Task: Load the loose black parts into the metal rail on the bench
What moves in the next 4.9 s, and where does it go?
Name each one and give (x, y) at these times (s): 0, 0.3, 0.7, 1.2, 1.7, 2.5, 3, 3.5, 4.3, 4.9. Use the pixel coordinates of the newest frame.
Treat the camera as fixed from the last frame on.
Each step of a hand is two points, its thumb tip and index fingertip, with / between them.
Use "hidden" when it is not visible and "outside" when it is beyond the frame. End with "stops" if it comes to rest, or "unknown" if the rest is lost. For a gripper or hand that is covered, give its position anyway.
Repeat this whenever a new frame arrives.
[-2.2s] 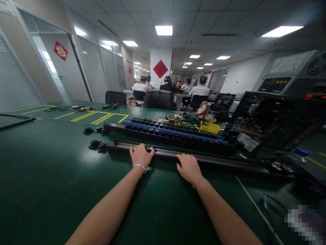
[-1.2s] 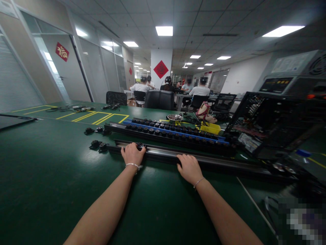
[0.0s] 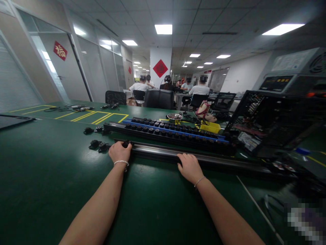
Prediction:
black plastic socket module: (126, 144) (123, 144) (120, 144) (116, 143) (109, 143) (102, 141) (97, 141) (89, 141) (91, 145) (91, 145)
black plastic socket module: (103, 147) (103, 147) (103, 147) (101, 146) hidden hidden hidden hidden (80, 146) (80, 146)
black plastic socket module: (95, 144) (95, 144) (95, 144) (95, 144) (94, 144) (91, 144) (86, 142) stops
left hand: (129, 144)/(125, 144) (127, 143)/(122, 143) (124, 143)/(120, 143) (120, 143)/(114, 142) (114, 142)/(109, 141) (108, 142)/(101, 141) (103, 142)/(94, 141) (95, 143)/(84, 140) (154, 150)/(154, 144) (156, 155)/(156, 150)
right hand: (179, 163)/(177, 156) (179, 163)/(177, 156) (179, 163)/(177, 156) (180, 163)/(178, 157) (179, 163)/(177, 156) (179, 163)/(177, 156) (179, 164)/(177, 157) (179, 163)/(177, 157) (260, 165)/(280, 164) (261, 166)/(277, 167)

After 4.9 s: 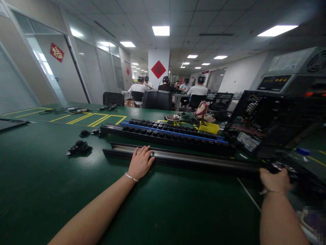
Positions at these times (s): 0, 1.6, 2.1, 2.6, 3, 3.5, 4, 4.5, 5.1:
black plastic socket module: (273, 169) hidden (253, 165) (248, 163) (245, 163) (243, 162) (240, 161) (236, 160) (232, 160)

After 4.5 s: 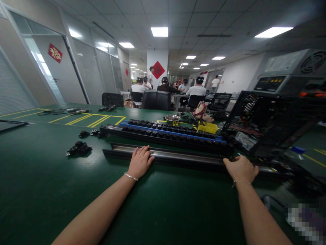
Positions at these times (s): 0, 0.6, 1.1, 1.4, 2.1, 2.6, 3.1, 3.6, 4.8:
black plastic socket module: (233, 159) (230, 159) (225, 158) (223, 158) (215, 158) (210, 157) (208, 156) (204, 156) (198, 156)
right hand: (226, 158)/(233, 161) (224, 158)/(230, 160) (219, 158)/(226, 159) (218, 158)/(224, 159) (210, 158)/(216, 159) (206, 157)/(212, 158) (203, 157)/(209, 158) (200, 156)/(206, 158) (193, 156)/(199, 158)

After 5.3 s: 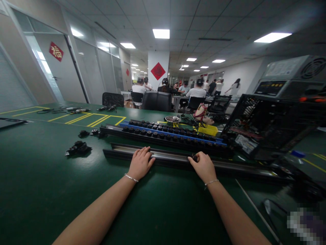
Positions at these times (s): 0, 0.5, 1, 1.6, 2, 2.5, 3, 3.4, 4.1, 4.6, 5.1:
black plastic socket module: (196, 158) (194, 158) (187, 157) (179, 156) (175, 156) (169, 156) (170, 156) (169, 156) (162, 154) (158, 152) (153, 152)
left hand: (154, 159)/(152, 156) (154, 159)/(152, 156) (154, 158)/(153, 156) (154, 158)/(152, 152) (161, 164)/(162, 153) (175, 172)/(176, 154) (179, 170)/(176, 154) (180, 169)/(174, 154) (173, 162)/(168, 154) (167, 160)/(164, 153) (160, 159)/(159, 152)
right hand: (190, 157)/(197, 161) (188, 157)/(194, 160) (184, 159)/(186, 158) (180, 161)/(180, 157) (177, 165)/(177, 156) (178, 168)/(175, 157) (181, 168)/(178, 161) stops

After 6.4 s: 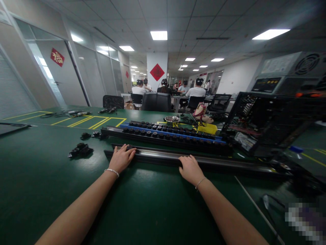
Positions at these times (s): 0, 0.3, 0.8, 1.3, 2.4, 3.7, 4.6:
black plastic socket module: (129, 148) (127, 148) (118, 146) (112, 147) (90, 148) (92, 151) (92, 151)
left hand: (134, 152)/(136, 149) (131, 152)/(133, 149) (122, 150)/(125, 147) (114, 150)/(118, 146) (96, 149)/(96, 148) (146, 158)/(146, 149) (146, 158)/(146, 151)
right hand: (181, 167)/(178, 162) (180, 167)/(178, 162) (181, 167)/(179, 163) (181, 167)/(178, 163) (181, 167)/(178, 163) (261, 165)/(273, 160) unknown

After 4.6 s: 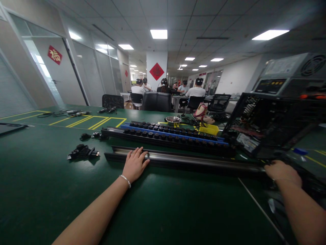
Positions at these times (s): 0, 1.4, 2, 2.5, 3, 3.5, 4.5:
black plastic socket module: hidden (253, 161) (241, 159) (234, 159) (226, 159) (218, 160) (198, 160)

